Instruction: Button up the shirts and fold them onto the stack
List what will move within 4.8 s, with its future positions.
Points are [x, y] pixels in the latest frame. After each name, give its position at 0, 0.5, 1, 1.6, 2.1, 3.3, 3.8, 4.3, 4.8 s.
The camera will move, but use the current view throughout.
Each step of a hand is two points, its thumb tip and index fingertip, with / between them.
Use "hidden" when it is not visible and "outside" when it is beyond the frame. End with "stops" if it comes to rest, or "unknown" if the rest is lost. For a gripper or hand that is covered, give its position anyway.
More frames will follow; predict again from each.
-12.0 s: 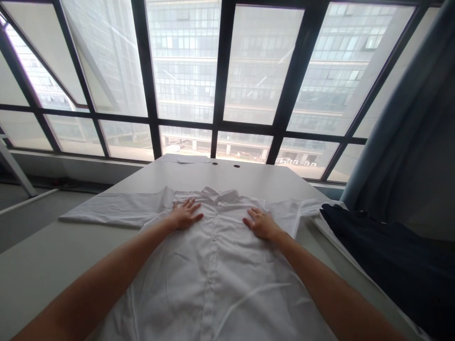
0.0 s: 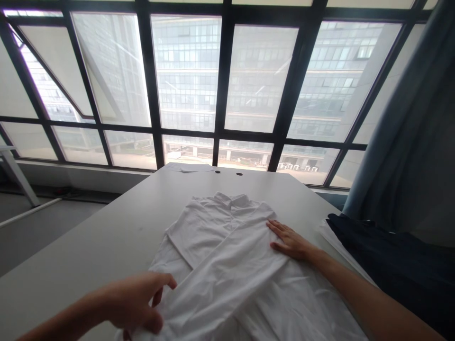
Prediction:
white button-up shirt: [229, 270] [230, 258] [230, 258] [230, 258] [230, 258] [250, 267] [251, 267] [232, 269] [234, 274]
left hand: [158, 322]/[176, 285] [214, 326]/[236, 292] [205, 273]/[210, 248] [195, 212]/[194, 204] [170, 232]/[165, 231] [216, 272]/[225, 256] [227, 282]/[228, 274] [217, 318]/[221, 277] outside/[226, 297]
right hand: [269, 243]/[265, 224] [256, 214]/[258, 207] [250, 222]/[253, 212] [246, 217]/[247, 212] [293, 247]/[301, 235] [316, 283]/[306, 263] [323, 286]/[308, 270] [259, 299]/[243, 274] [243, 317]/[243, 309]

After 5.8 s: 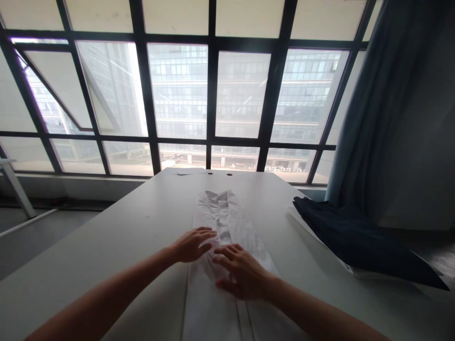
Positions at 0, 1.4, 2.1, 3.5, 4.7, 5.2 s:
white button-up shirt: [224, 256] [224, 256] [224, 256] [224, 256] [227, 214] [226, 235]
left hand: [214, 248]/[220, 240] [247, 205]/[241, 198] [221, 225]/[219, 214] [206, 260]/[219, 251] [193, 216]/[196, 230] [204, 223]/[198, 227]
right hand: [215, 286]/[211, 263] [209, 284]/[201, 270] [215, 302]/[203, 264] [246, 235]/[239, 227] [257, 220]/[256, 237] [251, 227]/[254, 232]

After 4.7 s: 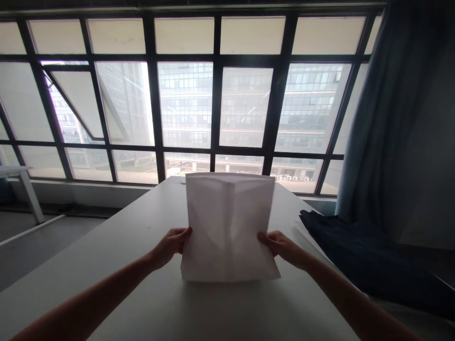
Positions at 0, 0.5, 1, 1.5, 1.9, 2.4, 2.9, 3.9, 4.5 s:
white button-up shirt: [229, 228] [228, 250] [226, 250] [225, 253] [225, 253] [226, 268] [223, 282] [226, 283] [227, 274]
left hand: [192, 231]/[196, 245] [205, 237]/[198, 241] [197, 262]/[189, 253] [214, 270]/[212, 254] [215, 272]/[213, 253] [189, 246]/[191, 236] [224, 333]/[226, 289] [198, 266]/[198, 249] [194, 265]/[192, 249]
right hand: [259, 238]/[259, 255] [254, 243]/[257, 249] [263, 266]/[267, 256] [248, 267]/[245, 249] [238, 277]/[239, 254] outside/[227, 296] [245, 274]/[244, 255] [208, 257]/[206, 242] [220, 294]/[218, 264]

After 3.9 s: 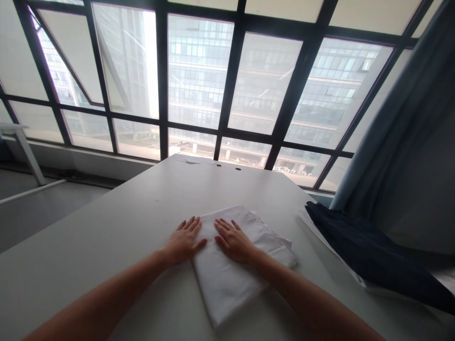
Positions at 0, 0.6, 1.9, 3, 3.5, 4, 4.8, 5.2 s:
white button-up shirt: [237, 258] [238, 250] [260, 265] [374, 244] [374, 244] [374, 244] [374, 244] [385, 249]
left hand: [211, 240]/[209, 225] [206, 239]/[203, 225] [212, 252]/[214, 236] [216, 246]/[216, 232] [227, 224]/[221, 213] [227, 224]/[221, 213] [226, 236]/[220, 223] [224, 245]/[220, 230]
right hand: [219, 233]/[216, 220] [233, 267]/[230, 240] [271, 222]/[273, 220] [242, 247]/[240, 228] [237, 224]/[241, 216] [237, 224]/[241, 216] [246, 247]/[244, 238] [348, 248]/[357, 243]

